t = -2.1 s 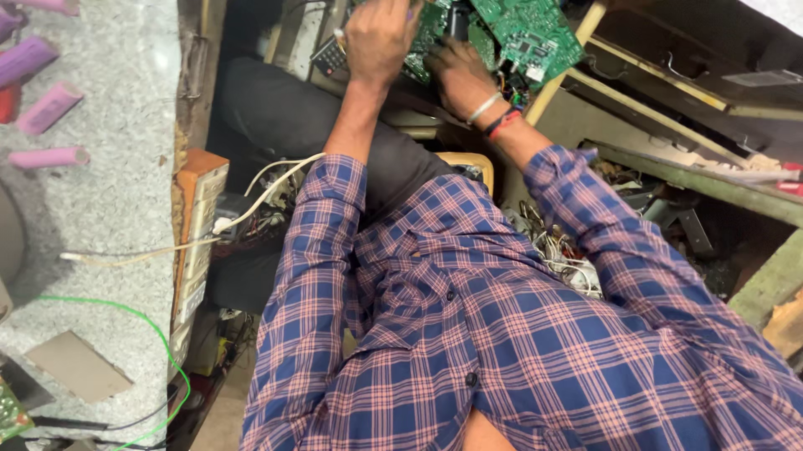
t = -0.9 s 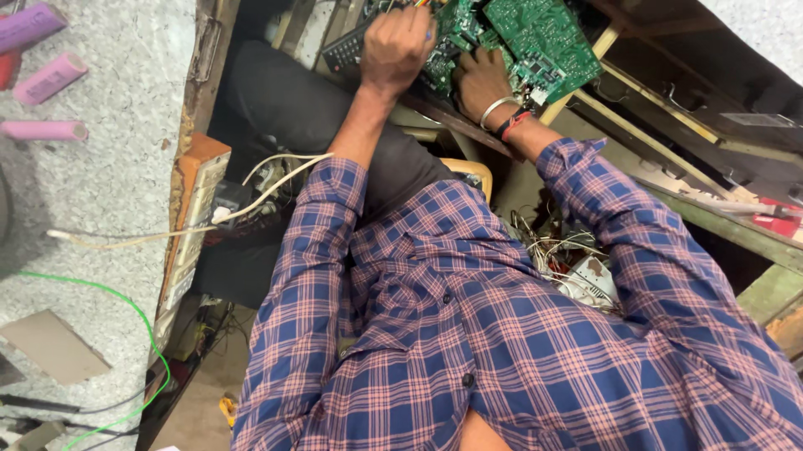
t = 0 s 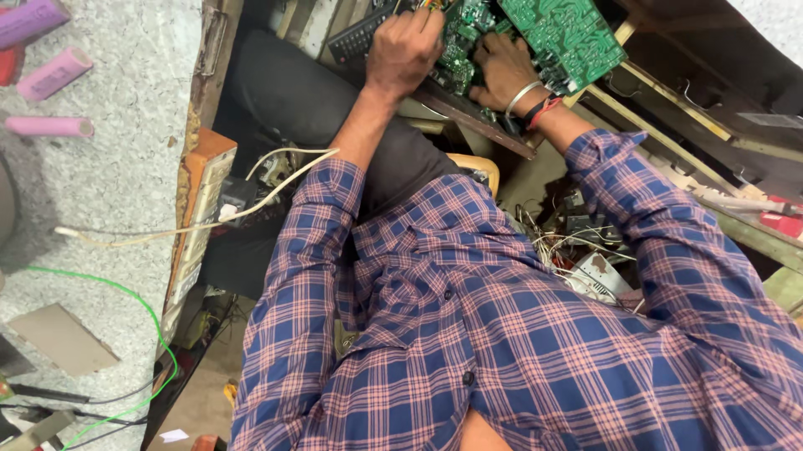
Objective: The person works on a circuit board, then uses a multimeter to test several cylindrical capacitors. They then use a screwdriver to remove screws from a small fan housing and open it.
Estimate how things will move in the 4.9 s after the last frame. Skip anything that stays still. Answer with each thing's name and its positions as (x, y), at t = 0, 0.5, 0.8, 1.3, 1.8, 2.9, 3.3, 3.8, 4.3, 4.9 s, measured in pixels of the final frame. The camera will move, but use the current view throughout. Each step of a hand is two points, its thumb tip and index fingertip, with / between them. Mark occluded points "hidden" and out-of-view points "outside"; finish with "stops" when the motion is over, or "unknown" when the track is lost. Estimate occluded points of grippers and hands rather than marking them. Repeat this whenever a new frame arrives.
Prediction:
bunch of blue and purple battery cells: hidden hidden hidden hidden hidden hidden hidden (419, 31) (424, 58) (427, 56)
pink-purple battery cell: hidden hidden hidden hidden hidden hidden hidden (480, 50) (468, 35) (441, 62)
brown circuit board with yellow components: (427, 5) (423, 8) (425, 8) (415, 30) (411, 18) (424, 6) (422, 6) (426, 5) (426, 5) hidden
left hand: (436, 36)/(438, 19) (439, 35)/(443, 12) (436, 34)/(437, 17) (473, 76)/(487, 66) (434, 55)/(440, 38) (438, 41)/(441, 22) (437, 38)/(437, 21) (448, 33)/(442, 8) (447, 57)/(458, 22) (442, 41)/(450, 17)
right hand: (471, 95)/(475, 59) (450, 94)/(474, 68) (466, 106)/(480, 78) (475, 97)/(469, 86) (479, 79)/(453, 72) (471, 89)/(467, 79) (473, 93)/(477, 86) (475, 61)/(492, 38) (476, 30)/(463, 40) (469, 23)/(462, 36)

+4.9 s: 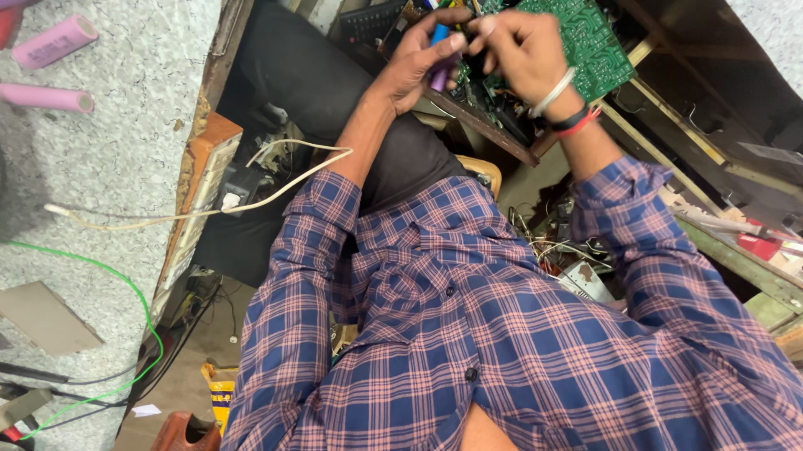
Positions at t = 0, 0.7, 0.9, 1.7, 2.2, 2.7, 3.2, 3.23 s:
bunch of blue and purple battery cells: (440, 53) (412, 37) (409, 42) (429, 41) (423, 39) (424, 34) (434, 38) (435, 38)
pink-purple battery cell: (454, 60) (418, 51) (414, 56) (433, 53) (426, 55) (429, 48) (438, 54) (437, 56)
left hand: (458, 40)/(468, 15) (423, 5)/(424, 9) (421, 12)/(420, 15) (442, 3)/(449, 11) (440, 4)/(443, 10) outside (458, 6)/outside (460, 7)/outside
right hand: (487, 24)/(478, 36) (486, 84)/(498, 76) (498, 88)/(511, 83) (470, 106)/(474, 69) (489, 60)/(495, 51) (450, 47)/(454, 40) (451, 62)/(446, 39) (451, 65)/(447, 35)

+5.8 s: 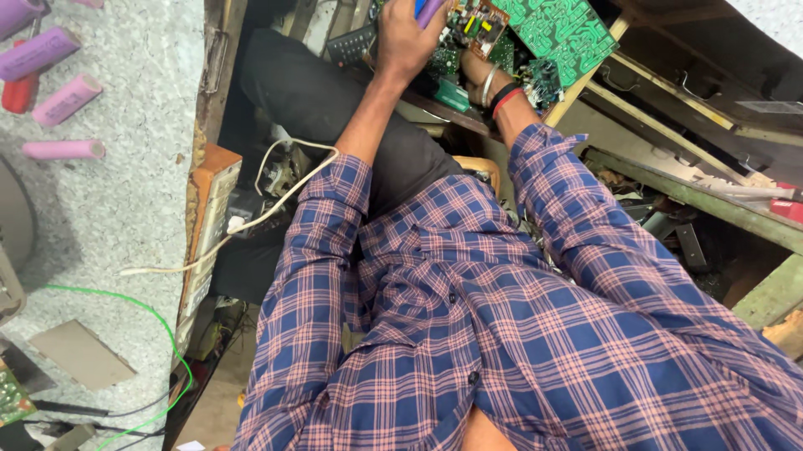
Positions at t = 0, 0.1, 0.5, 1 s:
right hand: (449, 40)/(438, 45) (441, 37)/(433, 37) (410, 58)/(426, 22) (409, 65)/(443, 59)

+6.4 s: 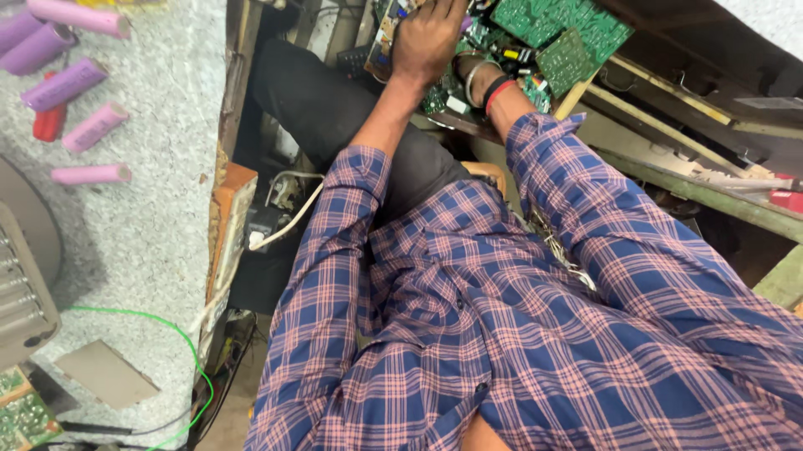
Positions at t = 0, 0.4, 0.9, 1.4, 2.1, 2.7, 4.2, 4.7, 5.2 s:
large green circuit board: (565, 25) (565, 25) (565, 25) (565, 25) (565, 25) (565, 25) (565, 25) (603, 33) (559, 13)
bunch of blue and purple battery cells: (464, 24) (463, 26) (459, 29) (466, 60) (466, 77) (443, 51) (377, 44) (375, 53) (422, 52)
purple battery cell with wire: hidden hidden (486, 59) (508, 65) (537, 49) (529, 35) (479, 79) (479, 79) hidden
brown circuit board with yellow components: (391, 31) (390, 32) (391, 32) (414, 48) (414, 48) (414, 48) (414, 48) (414, 48) (474, 76)
left hand: (458, 13)/outside (460, 16)/outside (459, 24)/outside (487, 65)/(483, 40) (500, 74)/(507, 60) (469, 45)/(465, 23) (396, 36)/(382, 15) (383, 62)/(368, 32) (424, 63)/(412, 37)
right hand: (434, 54)/(442, 61) (440, 58)/(448, 61) (474, 75)/(483, 67) (513, 73)/(505, 66) (550, 36)/(520, 50) (526, 35)/(524, 26) unknown

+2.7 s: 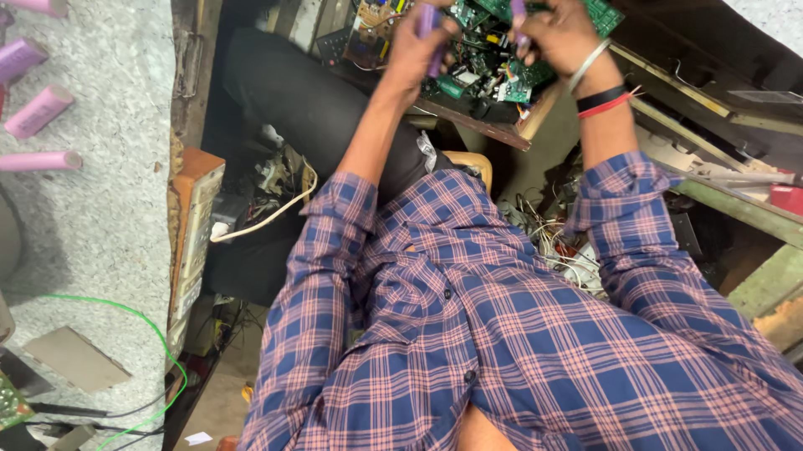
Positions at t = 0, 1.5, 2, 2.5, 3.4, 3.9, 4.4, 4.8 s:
large green circuit board: (592, 15) (592, 15) (597, 18) outside stops
bunch of blue and purple battery cells: (429, 33) (359, 24) (360, 33) (408, 33) (418, 36) (415, 49) (413, 63) (411, 75)
purple battery cell with wire: (518, 18) (468, 63) (468, 63) hidden hidden hidden hidden hidden
brown circuit board with yellow components: (379, 30) (379, 30) (379, 30) (455, 62) (464, 79) stops
left hand: (456, 27)/(453, 2) (379, 15)/outside (369, 42)/(352, 10) (411, 45)/(399, 16) (414, 64)/(406, 27) (422, 70)/(425, 30) (450, 80)/(449, 61) (409, 82)/(416, 38)

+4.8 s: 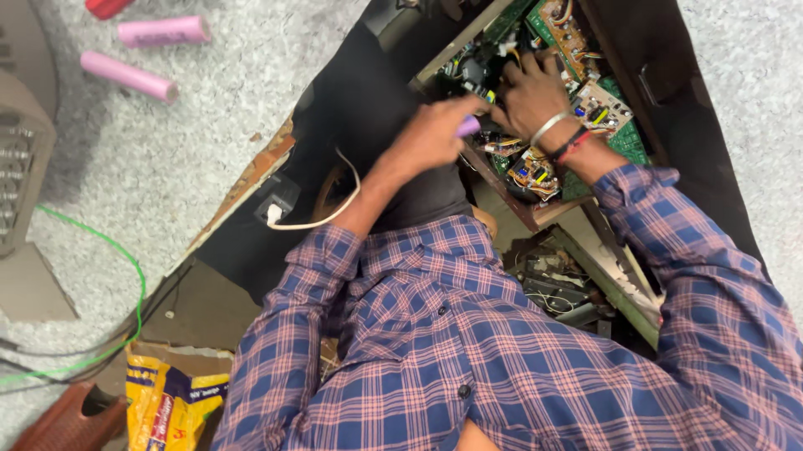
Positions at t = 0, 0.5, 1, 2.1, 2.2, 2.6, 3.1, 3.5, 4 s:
bunch of blue and purple battery cells: (467, 127) (478, 113) (487, 103) (499, 130) (501, 131) (500, 135) (498, 133) (484, 72) (460, 83)
left hand: (462, 131)/(487, 100) (479, 86)/(488, 75) (478, 109)/(479, 93) (501, 130)/(485, 133) (504, 131)/(486, 136) (495, 137)/(486, 137) (486, 136)/(485, 129) (493, 85)/(500, 48) (475, 86)/(474, 22)
right hand: (486, 110)/(507, 91) (510, 163)/(525, 141) (546, 109)/(560, 76) (483, 98)/(471, 76) (480, 101)/(466, 77) (491, 106)/(484, 73) (506, 98)/(513, 92) (508, 108)/(507, 93) (436, 137)/(451, 41)

